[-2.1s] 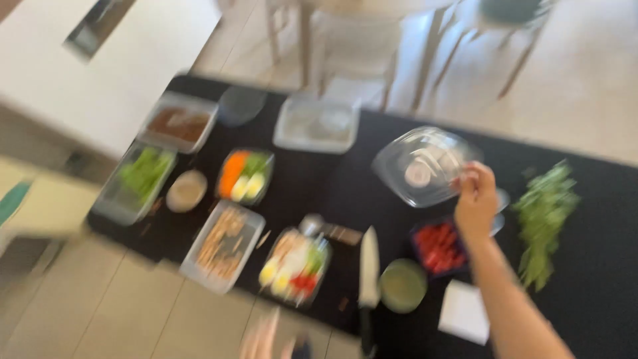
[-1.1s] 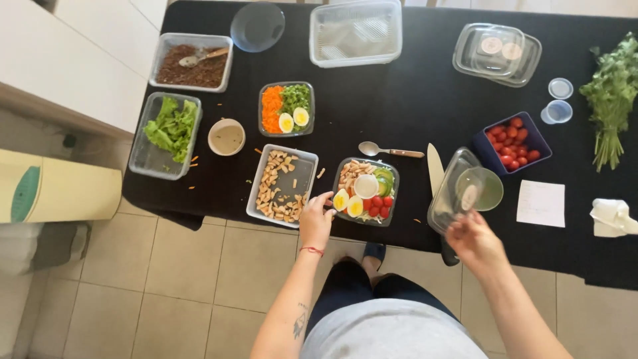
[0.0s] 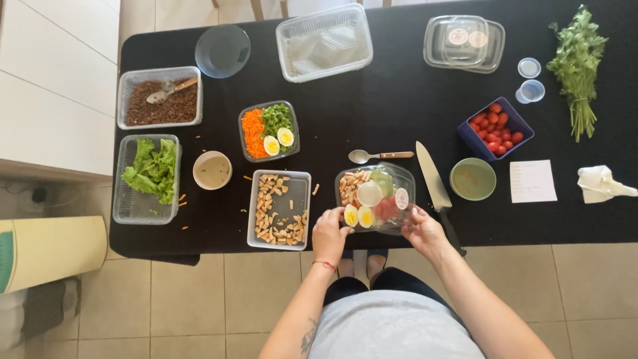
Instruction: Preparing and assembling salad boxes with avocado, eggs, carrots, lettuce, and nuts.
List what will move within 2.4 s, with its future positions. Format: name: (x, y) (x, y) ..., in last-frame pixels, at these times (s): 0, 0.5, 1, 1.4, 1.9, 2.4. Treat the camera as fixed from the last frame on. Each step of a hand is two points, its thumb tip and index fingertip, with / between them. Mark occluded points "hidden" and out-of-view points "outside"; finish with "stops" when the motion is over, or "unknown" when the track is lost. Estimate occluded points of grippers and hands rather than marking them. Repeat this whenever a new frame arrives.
clear plastic lid with round sticker: (385, 197) (384, 194) (379, 198) (370, 198) stops
left hand: (353, 232)/(345, 211) (356, 231)/(349, 214) (352, 229)/(347, 217) (343, 222)/(338, 211) (345, 221)/(338, 218) (340, 212)/(333, 197)
right hand: (410, 208)/(409, 204) (408, 207)/(405, 202) (406, 202)/(405, 196) (397, 202)/(406, 195) (395, 201)/(405, 201) (396, 196)/(398, 187)

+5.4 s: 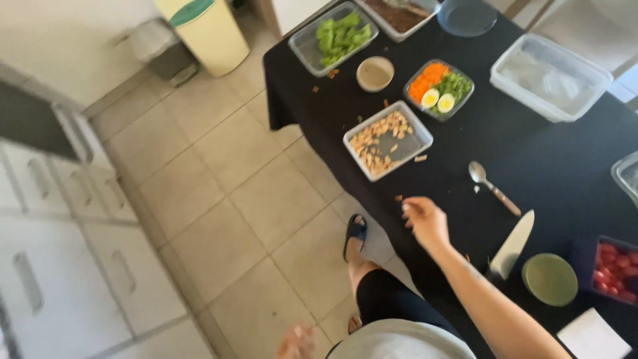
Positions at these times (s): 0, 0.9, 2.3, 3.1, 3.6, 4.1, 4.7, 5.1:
salad box with carrot, lettuce and eggs: (440, 90) (466, 98) (464, 175) hidden hidden hidden hidden hidden
left hand: (297, 326)/(308, 326) (349, 138)/(344, 144) (403, 135)/(399, 139) outside unknown
right hand: (408, 207)/(405, 203) (468, 131)/(475, 132) (513, 241)/(492, 251) outside outside unknown

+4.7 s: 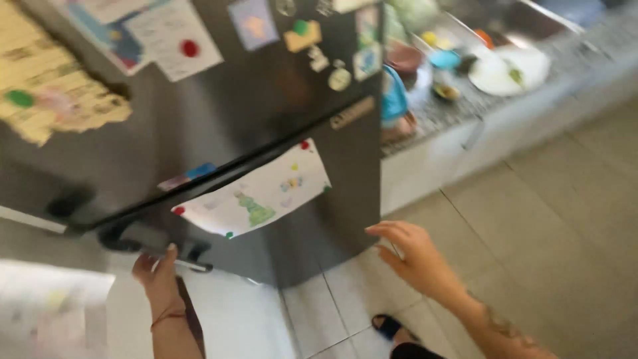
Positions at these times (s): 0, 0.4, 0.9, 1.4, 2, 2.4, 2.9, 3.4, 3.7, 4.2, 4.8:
lower fridge door: (269, 204) (274, 212) (380, 254) (513, 228) (512, 238) (496, 262) (362, 287) (351, 187) hidden hidden hidden
small lidded cup of white dressing: hidden hidden hidden (471, 262) (444, 287) (428, 303) (421, 267) (417, 244) (597, 151) outside outside
left hand: (173, 251)/(148, 261) (191, 278)/(167, 276) outside outside (471, 224)/(466, 186) (445, 340)/(430, 285) unknown
right hand: (378, 254)/(368, 238) outside outside outside outside outside outside (574, 248)/(544, 245) outside/(624, 160) outside outside

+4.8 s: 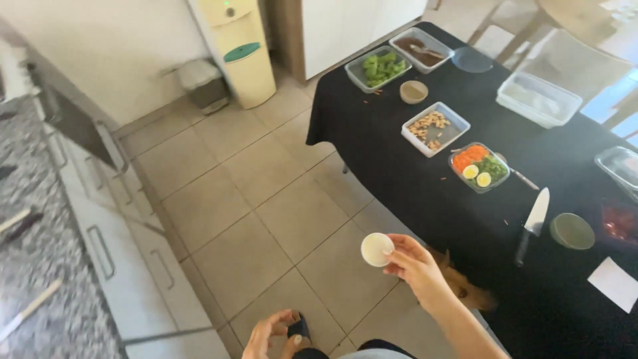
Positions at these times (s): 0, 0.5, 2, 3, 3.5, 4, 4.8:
salad box with carrot, lettuce and eggs: (480, 168) (480, 168) (480, 168) hidden (143, 248) (60, 314) (48, 321)
small lidded cup of white dressing: (377, 249) (423, 168) (403, 93) (234, 213) (108, 340) outside (33, 322)
left hand: (297, 332)/(291, 312) (325, 192)/(329, 182) (399, 92)/(398, 93) (233, 221)/(222, 218) (106, 348)/(102, 345) outside (29, 331)/(16, 335)
right hand: (387, 252)/(385, 242) (430, 174)/(432, 170) (502, 176)/(501, 178) unknown

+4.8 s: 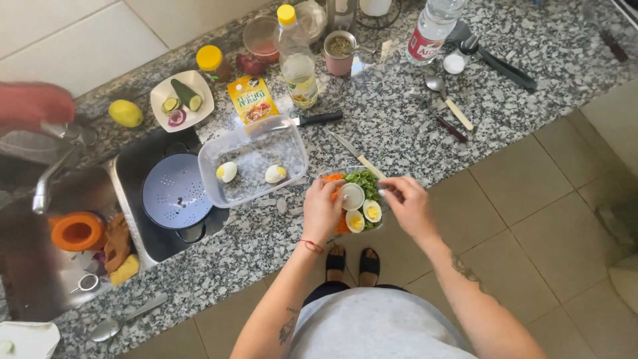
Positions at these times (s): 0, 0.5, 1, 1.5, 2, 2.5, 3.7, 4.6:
salad box with carrot, lettuce and eggs: (354, 202) (354, 202) (354, 202) (354, 202) (388, 206) outside outside outside
small lidded cup of white dressing: (351, 196) (350, 197) (349, 197) (351, 195) (393, 204) outside outside outside
left hand: (343, 194)/(343, 182) (338, 196)/(337, 189) (322, 226)/(316, 218) (314, 215)/(311, 204) (354, 213)/(352, 195) outside outside outside
right hand: (383, 191)/(381, 181) (357, 196)/(346, 187) (355, 201)/(343, 187) (393, 196)/(392, 191) (424, 215)/(424, 217) outside outside outside

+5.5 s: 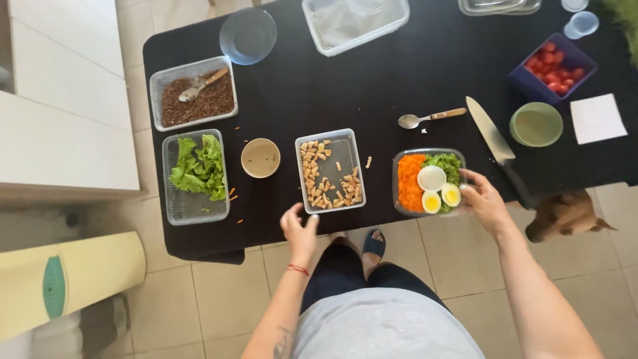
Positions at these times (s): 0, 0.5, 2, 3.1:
salad box with carrot, lettuce and eggs: (430, 182) (430, 158) stops
white tray of tan food pieces: (330, 171) (342, 167) stops
small lidded cup of white dressing: (432, 178) (432, 153) stops
left hand: (319, 217)/(305, 206) (328, 201)/(319, 190) (350, 177)/(346, 171) (397, 180)/(379, 179)
right hand: (462, 187)/(461, 169) (470, 149)/(474, 141) (476, 174)/(471, 166) (466, 171)/(468, 163)

